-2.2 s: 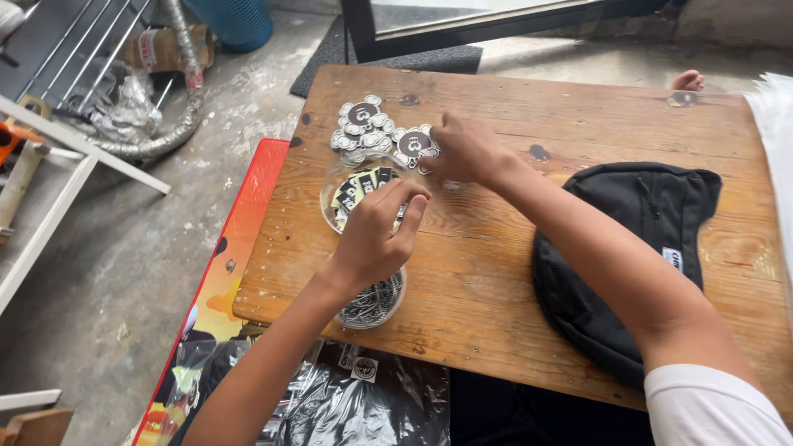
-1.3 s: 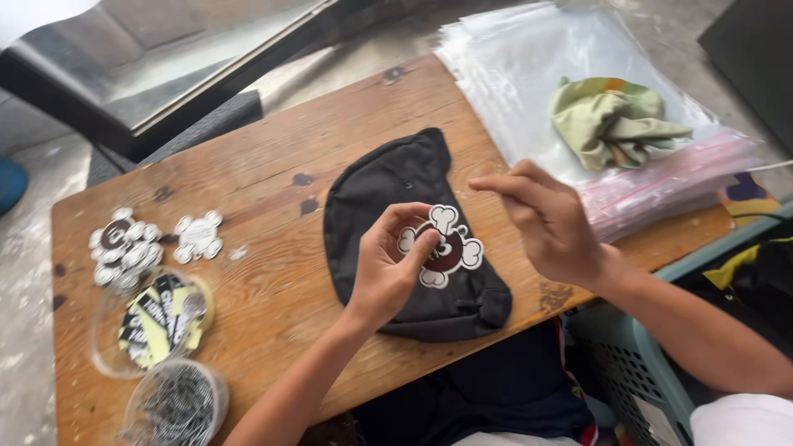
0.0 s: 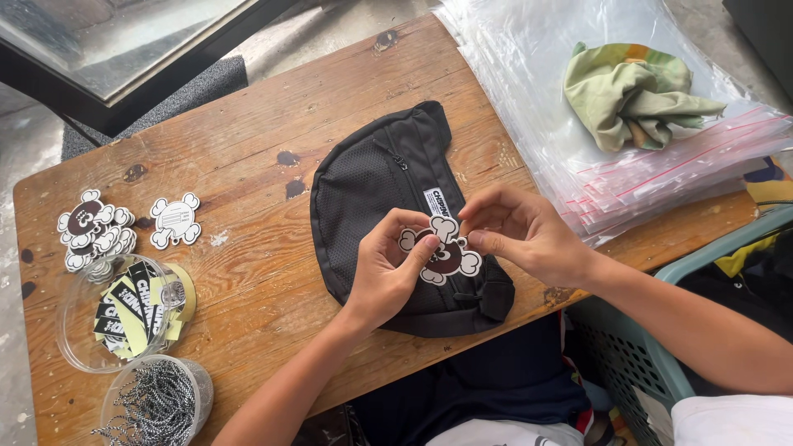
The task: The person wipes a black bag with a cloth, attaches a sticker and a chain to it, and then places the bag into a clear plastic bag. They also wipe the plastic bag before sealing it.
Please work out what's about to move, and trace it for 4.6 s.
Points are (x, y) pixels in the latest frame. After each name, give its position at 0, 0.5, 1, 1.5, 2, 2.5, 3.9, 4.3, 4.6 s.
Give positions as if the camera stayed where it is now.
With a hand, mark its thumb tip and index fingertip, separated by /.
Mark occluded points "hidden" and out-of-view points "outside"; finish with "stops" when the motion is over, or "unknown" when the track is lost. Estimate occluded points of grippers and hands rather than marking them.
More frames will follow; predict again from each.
skull-and-crossbones hang tag: (441, 250) (439, 252) (441, 254) (439, 253) (437, 253) (435, 255) (437, 272) (429, 271) (425, 267)
short metal ball chain: (463, 229) (464, 236) (467, 238) (463, 242) (461, 243) (461, 247) (462, 267) stops
left hand: (432, 236)/(432, 224) (431, 238)/(430, 223) (436, 241)/(436, 227) (431, 240)/(432, 225) (431, 239)/(432, 226) (432, 243)/(432, 229) (446, 267)/(456, 231) (467, 268)/(473, 255) (460, 259)/(464, 261)
right hand: (473, 236)/(462, 217) (471, 238)/(464, 219) (473, 231)/(461, 221) (466, 244)/(454, 241) (467, 240)/(453, 242) (471, 243)/(456, 224) (475, 258)/(470, 251) (474, 256)/(479, 249) (468, 308)/(474, 284)

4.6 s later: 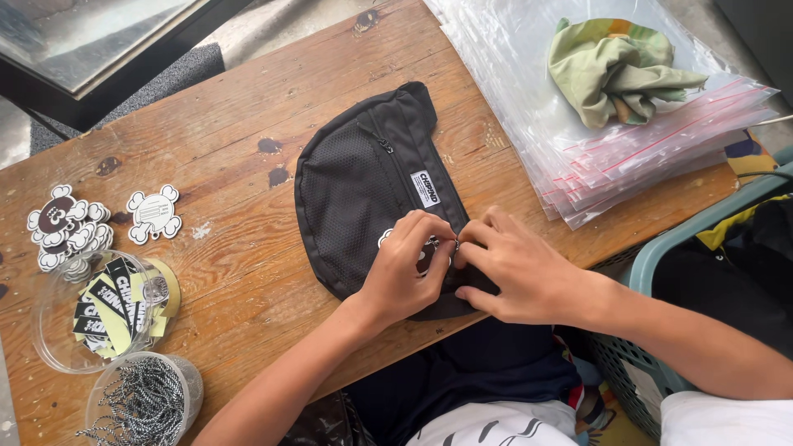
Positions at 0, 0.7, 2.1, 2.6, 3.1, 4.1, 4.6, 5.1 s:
short metal ball chain: (456, 245) (475, 251) (481, 256) (481, 261) (492, 259) (496, 262) (488, 264) (478, 265)
left hand: (449, 241)/(453, 243) (462, 254)/(471, 249) (467, 255)/(474, 255) (468, 258)/(474, 258) (475, 258)/(481, 260) (487, 259)/(484, 260) (486, 259)/(483, 261) (456, 270)/(489, 252)
right hand: (458, 290)/(464, 266) (482, 251)/(477, 242) (488, 269)/(498, 261) (503, 265)/(503, 256) (498, 250)/(495, 247) (510, 262)/(515, 259) (499, 269)/(508, 268) (491, 273)/(501, 276)

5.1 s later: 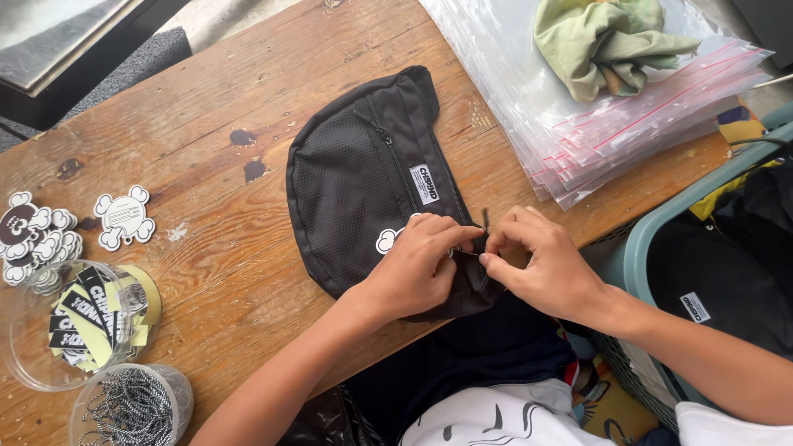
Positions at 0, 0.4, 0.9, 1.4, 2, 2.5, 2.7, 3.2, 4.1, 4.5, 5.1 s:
skull-and-crossbones hang tag: (399, 243) (413, 246) (421, 248) (434, 252) (436, 255) (435, 252) (436, 251) (440, 256) (433, 254) stops
short metal ball chain: (468, 253) (467, 247) (462, 248) (468, 243) (460, 240) (461, 241) (460, 241) (461, 237) (462, 245) stops
left hand: (445, 259)/(478, 239) (442, 241)/(472, 231) (449, 230)/(464, 221) (459, 237)/(463, 219) (456, 234)/(452, 219) (456, 247)/(458, 226) (453, 243)/(454, 226) (453, 236)/(469, 227) (449, 235)/(453, 241) (448, 239)/(449, 245) (454, 242)/(460, 242)
right hand: (482, 260)/(492, 263) (483, 236)/(488, 247) (475, 245)/(467, 241) (470, 234)/(464, 229) (461, 242)/(457, 236) (466, 232)/(460, 242) (462, 228)/(462, 238) (466, 231)/(467, 231) (471, 236)/(481, 240) (471, 236)/(481, 243) (468, 235)/(470, 250)

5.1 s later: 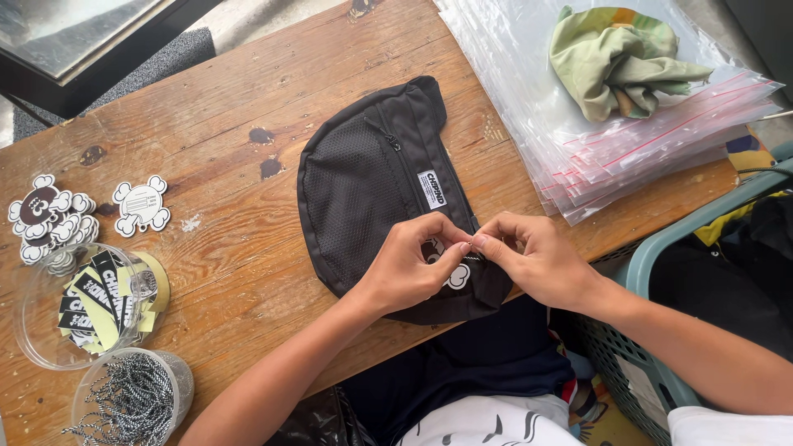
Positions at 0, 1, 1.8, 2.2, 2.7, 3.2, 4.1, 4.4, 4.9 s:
black zippered waist bag: (387, 196) (387, 196) (387, 196) (387, 196) (387, 196) (387, 196) (392, 233) (626, 250) (755, 385)
skull-and-crossbones hang tag: (441, 259) (442, 265) (450, 260) (448, 258) (449, 259) (457, 262) (343, 276) (474, 242) (679, 335)
short metal ball chain: (472, 251) (466, 245) (472, 247) (471, 247) (472, 248) (470, 252) (368, 320) (494, 304) hidden
left hand: (463, 249)/(469, 250) (461, 244)/(465, 248) (466, 245)/(469, 242) (465, 240)/(466, 244) (466, 242)/(463, 248) (460, 256)/(468, 242) (327, 325)/(309, 305) (440, 267)/(437, 250) (670, 322)/(688, 302)
right hand: (477, 244)/(478, 259) (476, 239)/(471, 246) (475, 239)/(482, 246) (481, 239)/(481, 244) (486, 235)/(485, 244) (481, 236)/(486, 231) (448, 170)/(472, 164) (784, 241)/(748, 214) outside

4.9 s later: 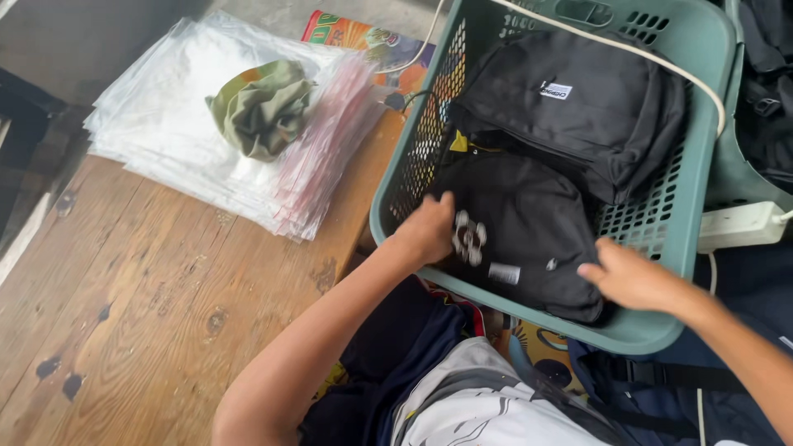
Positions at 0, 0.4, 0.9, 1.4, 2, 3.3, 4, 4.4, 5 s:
black zippered waist bag: (520, 235) (488, 233) (436, 227) (436, 227) hidden hidden hidden hidden hidden
skull-and-crossbones hang tag: (468, 238) (449, 244) (449, 244) (449, 244) hidden hidden hidden hidden hidden
light green cloth: (261, 109) (261, 109) (251, 116) (193, 93) (168, 327) outside (40, 361) (114, 379) (131, 363)
clear zip plastic bag: hidden hidden (229, 135) (188, 154) (80, 330) (123, 344) (116, 359) stops
left hand: (440, 241)/(445, 216) (368, 206)/(366, 199) (255, 187)/(253, 181) (189, 193)/(191, 197) (151, 412)/(146, 414) (113, 440)/(86, 406) (181, 435)/(55, 429) outside/(114, 420) (195, 442)/(116, 414)
right hand: (579, 268)/(594, 264) (473, 210)/(493, 183) (245, 132)/(237, 112) (194, 80)/(184, 84) (146, 322)/(142, 303) outside (41, 370)/(34, 363) (127, 411)/(102, 393) (144, 379)/(103, 384)

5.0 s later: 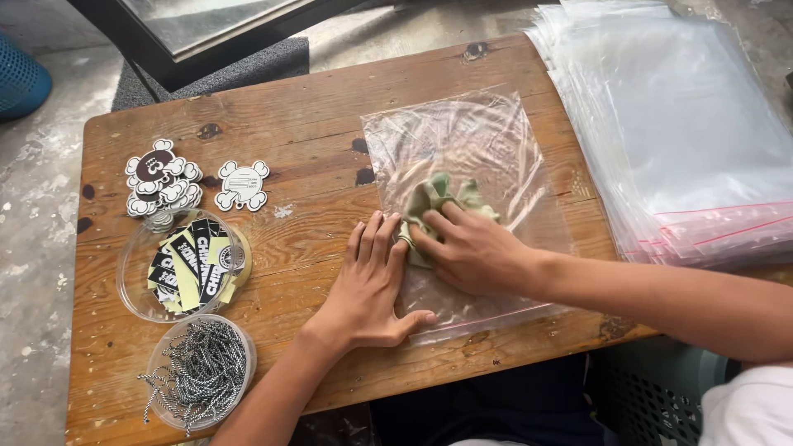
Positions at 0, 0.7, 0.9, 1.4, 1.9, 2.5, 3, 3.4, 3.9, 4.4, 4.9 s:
light green cloth: (442, 214) (471, 200) (517, 159) (533, 237) (505, 220) (405, 190) (384, 117) (414, 114) (485, 146) (525, 234) (563, 244)
left hand: (439, 324)/(407, 239) (441, 329)/(409, 238) (443, 332)/(411, 238) (440, 332)/(409, 238) (409, 276)/(407, 231) (435, 313)/(392, 213) (439, 318)/(403, 218) (440, 322)/(411, 227) (437, 334)/(413, 235) (439, 336)/(415, 243) (440, 335)/(416, 245)
right hand: (441, 236)/(419, 209) (469, 228)/(451, 211) (497, 188)/(495, 162) (512, 276)/(507, 246) (500, 243)/(483, 204) (410, 230)/(381, 218) (385, 140)/(369, 122) (410, 133)/(404, 120) (489, 171)/(480, 146) (528, 261)/(511, 225) (554, 274)/(551, 233)

